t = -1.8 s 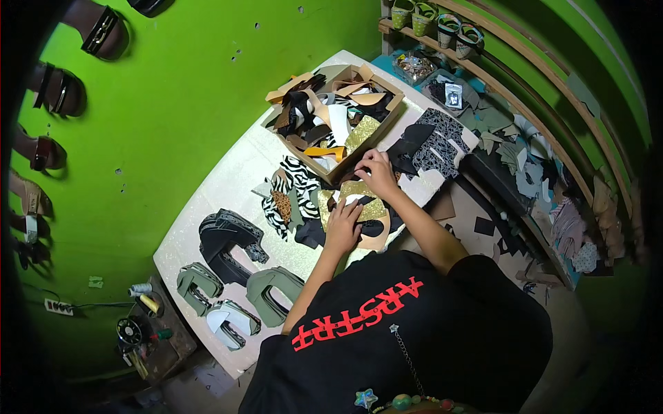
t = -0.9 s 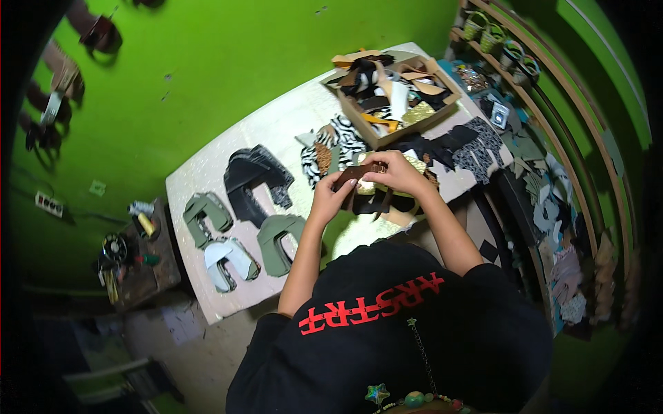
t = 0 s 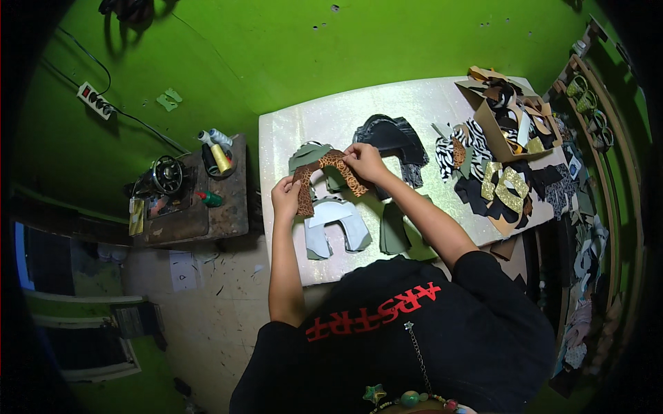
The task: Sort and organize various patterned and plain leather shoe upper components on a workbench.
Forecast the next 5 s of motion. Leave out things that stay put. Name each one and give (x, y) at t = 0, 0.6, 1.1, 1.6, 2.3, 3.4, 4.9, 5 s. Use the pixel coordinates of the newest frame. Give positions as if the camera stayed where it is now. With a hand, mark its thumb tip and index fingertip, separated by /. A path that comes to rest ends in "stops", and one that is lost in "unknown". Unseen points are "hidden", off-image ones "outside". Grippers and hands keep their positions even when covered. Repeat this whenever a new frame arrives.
small leopard-print piece with brown backing: (458, 152) (458, 152) (458, 152) (458, 152) (452, 149) (343, 177) (311, 159) (311, 159)
left hand: (299, 182)/(299, 179) (297, 175)/(294, 173) (308, 178)/(305, 171) (397, 184)/(395, 175) (433, 192)/(430, 184) (331, 186)/(327, 184) (299, 164)/(295, 164) (299, 166)/(296, 166)
right hand: (345, 159)/(348, 156) (338, 158)/(341, 156) (370, 176)/(369, 170) (443, 181)/(444, 175) (448, 161)/(461, 152) (349, 178)/(352, 172) (321, 157)/(334, 150) (324, 157)/(333, 151)

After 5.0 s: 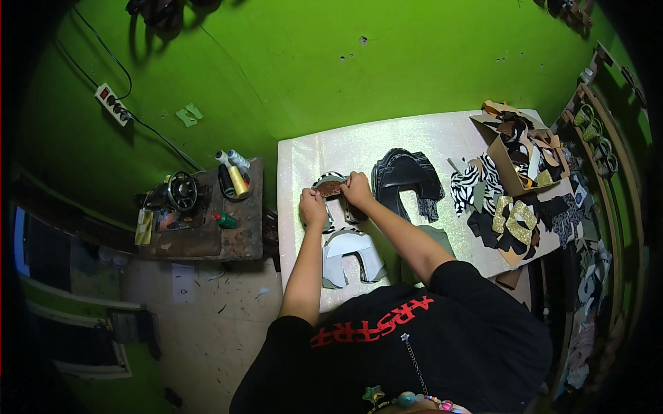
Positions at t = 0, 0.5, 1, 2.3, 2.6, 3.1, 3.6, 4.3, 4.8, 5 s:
gold glitter U-shaped upper: (519, 217) (519, 217) (519, 217) (515, 215) (516, 214) (510, 215) (507, 216) (498, 208) (488, 205) (491, 205)
bunch of olive, white and gold pieces: (543, 176) (543, 176) (543, 176) (543, 176) (543, 176) (543, 176) (543, 176) (537, 168) (534, 160) (541, 160)
left hand: (317, 195)/(314, 194) (346, 197)/(336, 187) (435, 207)/(430, 192) (504, 247)/(511, 232) (504, 239)/(509, 229) (501, 226)/(500, 217) (497, 228)/(490, 223) (485, 210)/(481, 210) (471, 199)/(467, 198) (477, 201)/(471, 194)
right hand: (342, 187)/(351, 182) (400, 210)/(400, 210) (471, 227)/(471, 228) (524, 237)/(533, 235) (522, 237)/(530, 233) (517, 224)/(524, 213) (514, 225)/(521, 215) (529, 174)/(535, 168) (533, 163)/(533, 162) (542, 161)/(538, 158)

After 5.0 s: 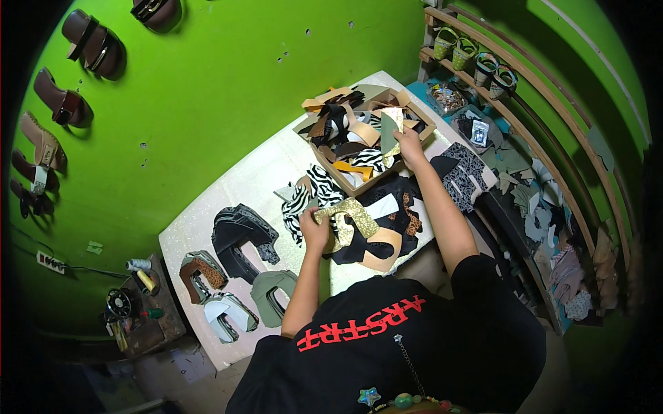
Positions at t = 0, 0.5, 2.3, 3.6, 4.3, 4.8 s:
gold glitter U-shaped upper: (346, 211) (353, 212) (353, 215) (361, 221) stops
bunch of olive, white and gold pieces: (391, 131) (362, 133) (365, 199) hidden hidden hidden
bunch of black and mixed leather pieces: hidden hidden (338, 126) (333, 118) (357, 80) (374, 109)
left hand: (325, 216)/(317, 212) (336, 205)/(324, 194) (339, 205)/(337, 206) (361, 199)/(358, 186) (357, 198)/(358, 194) (358, 197)/(359, 193)
right hand: (391, 132)/(388, 130) (364, 140)/(362, 132) (362, 186)/(363, 183) (333, 136)/(330, 111) (371, 92)/(371, 84) (388, 123)/(380, 116)

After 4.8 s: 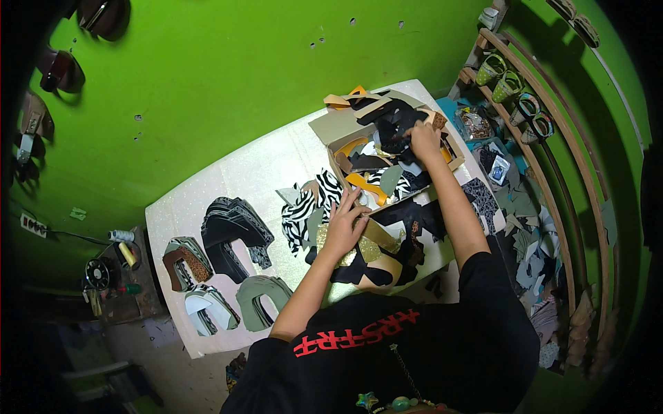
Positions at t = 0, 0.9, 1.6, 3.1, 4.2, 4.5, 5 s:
bunch of black and mixed leather pieces: (402, 124) (427, 134) stops
yellow leather piece: (367, 186) (367, 186) (367, 186) (368, 139) (358, 156) stops
right hand: (412, 141)/(405, 132) (368, 142)/(385, 136) (404, 130)/(399, 126) (375, 154)/(377, 123) (365, 173)/(363, 171) (375, 151)/(376, 149) (381, 145)/(379, 143)

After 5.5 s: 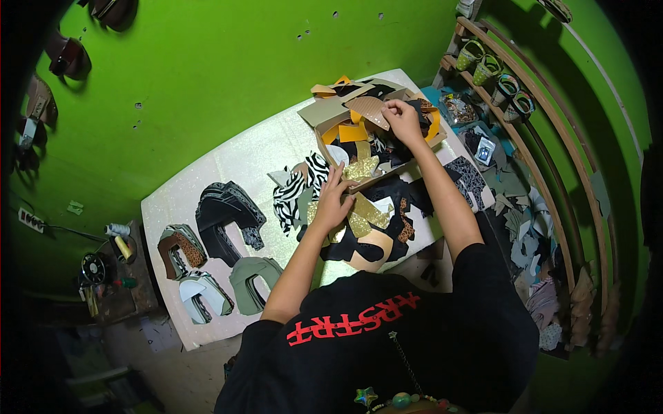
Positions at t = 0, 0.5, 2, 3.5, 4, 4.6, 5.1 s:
white rounded leather piece: (373, 130) (391, 134) stops
gold glitter U-shaped upper: (362, 167) (356, 173) (307, 203) (234, 278) (251, 304) (251, 276) (262, 273)
left hand: (352, 198)/(355, 185) (339, 202)/(339, 180) (319, 212)/(293, 187) (237, 286)/(229, 288) (240, 294)/(229, 293) (243, 278)/(234, 266) (254, 268)/(247, 260)
right hand: (382, 110)/(384, 109) (362, 169)/(354, 155) (327, 160)/(324, 151) (264, 261)/(266, 256) (269, 301)/(261, 280) (269, 267)/(272, 262) (275, 256)/(277, 246)

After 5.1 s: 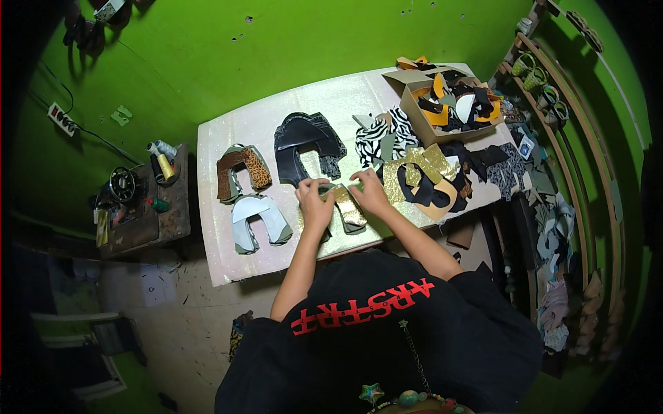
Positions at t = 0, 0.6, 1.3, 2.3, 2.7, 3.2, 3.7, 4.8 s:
small zebra-print piece: (368, 147) (368, 147) (365, 140) (369, 135) (360, 147) (323, 194) (321, 191) hidden
left hand: (331, 194)/(326, 184) (377, 176)/(374, 165) (386, 172)/(381, 153) (370, 140)/(365, 135) (350, 154)/(343, 146) (311, 206)/(308, 202) (311, 200)/(304, 201) (325, 184)/(325, 179)
right hand: (351, 188)/(354, 180) (377, 147)/(377, 126) (370, 132)/(371, 124) (377, 145)/(373, 135) (368, 154)/(368, 157) (339, 196)/(343, 193) (334, 190)/(343, 187) (417, 195)/(436, 188)

